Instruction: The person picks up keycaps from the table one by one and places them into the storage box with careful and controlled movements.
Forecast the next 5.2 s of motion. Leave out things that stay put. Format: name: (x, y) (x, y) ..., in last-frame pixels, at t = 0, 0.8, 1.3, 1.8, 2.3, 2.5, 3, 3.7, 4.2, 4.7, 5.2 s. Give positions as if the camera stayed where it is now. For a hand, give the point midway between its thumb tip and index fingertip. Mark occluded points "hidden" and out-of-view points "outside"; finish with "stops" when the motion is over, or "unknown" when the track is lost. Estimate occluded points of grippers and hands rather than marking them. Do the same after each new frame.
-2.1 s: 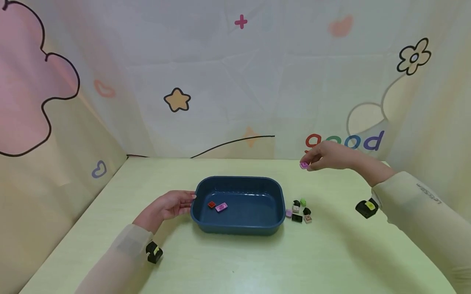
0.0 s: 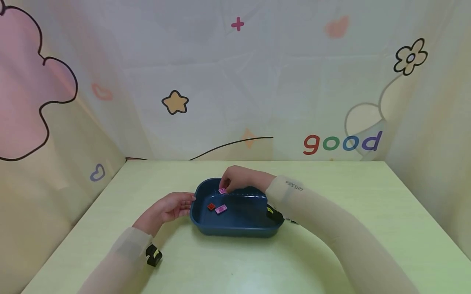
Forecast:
small square pink keycap: (222, 190) (217, 199) stops
right hand: (226, 189) (222, 195) (222, 197) (224, 196) (238, 176) (247, 168) (282, 173) (305, 212) (306, 215) (303, 217) (303, 218)

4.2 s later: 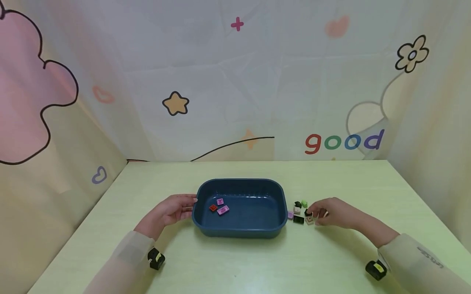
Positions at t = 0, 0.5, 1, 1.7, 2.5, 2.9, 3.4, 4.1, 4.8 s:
tan square keycap: (310, 220) (309, 220) (310, 219) (313, 201) (296, 168) (277, 155) (248, 156) (223, 184) (214, 207)
right hand: (308, 215) (305, 217) (305, 217) (308, 201) (294, 170) (276, 158) (250, 158) (226, 182) (217, 203)

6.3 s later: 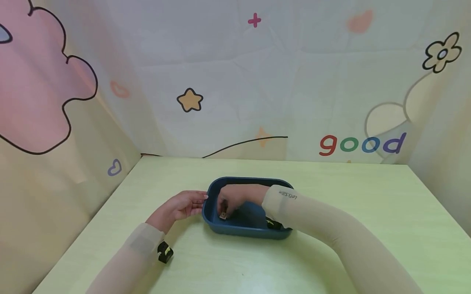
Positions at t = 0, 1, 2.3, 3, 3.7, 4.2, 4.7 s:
black square keycap: (318, 215) (318, 215) (318, 215) (318, 215) (321, 215) (323, 204) (322, 189)
right hand: (226, 211) (256, 176) (319, 210) (316, 211) (315, 213) (318, 202) (317, 188)

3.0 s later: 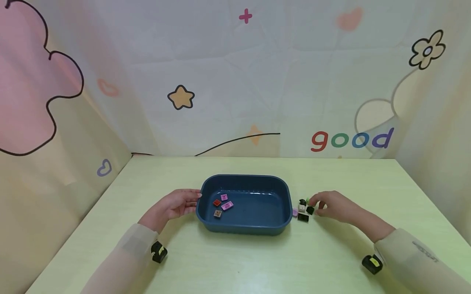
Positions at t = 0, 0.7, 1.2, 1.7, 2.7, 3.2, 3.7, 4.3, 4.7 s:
black square keycap: (310, 210) (313, 210) (315, 199) (314, 185) (292, 149) (267, 152) (246, 163) (234, 184) (233, 192)
right hand: (309, 207) (307, 208) (310, 198) (309, 184) (291, 151) (267, 153) (247, 162) (236, 182) (235, 189)

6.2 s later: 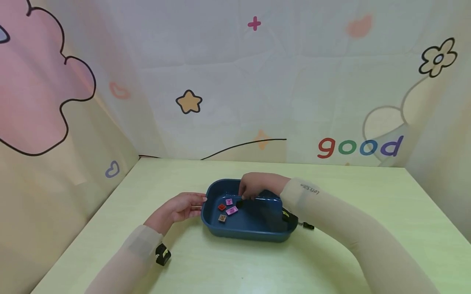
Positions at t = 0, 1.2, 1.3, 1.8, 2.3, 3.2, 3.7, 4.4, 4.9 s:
lime green keycap: (316, 209) (316, 209) (316, 209) (316, 209) (316, 209) (316, 209) (315, 207) (316, 206) (326, 195)
right hand: (244, 194) (258, 170) (262, 170) (290, 175) (314, 190) (311, 203) (311, 205) (313, 204) (320, 193)

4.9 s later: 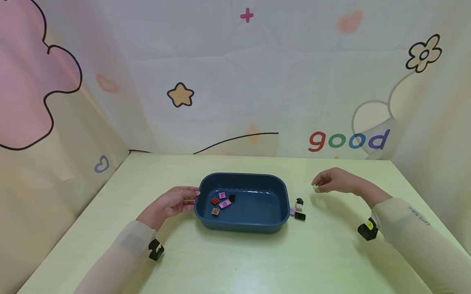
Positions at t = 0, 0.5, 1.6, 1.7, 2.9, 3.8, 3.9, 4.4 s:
lime green keycap: (316, 188) (315, 169) (284, 145) (279, 145) (232, 179) (232, 199) stops
right hand: (311, 186) (310, 169) (282, 147) (276, 148) (234, 178) (234, 198) stops

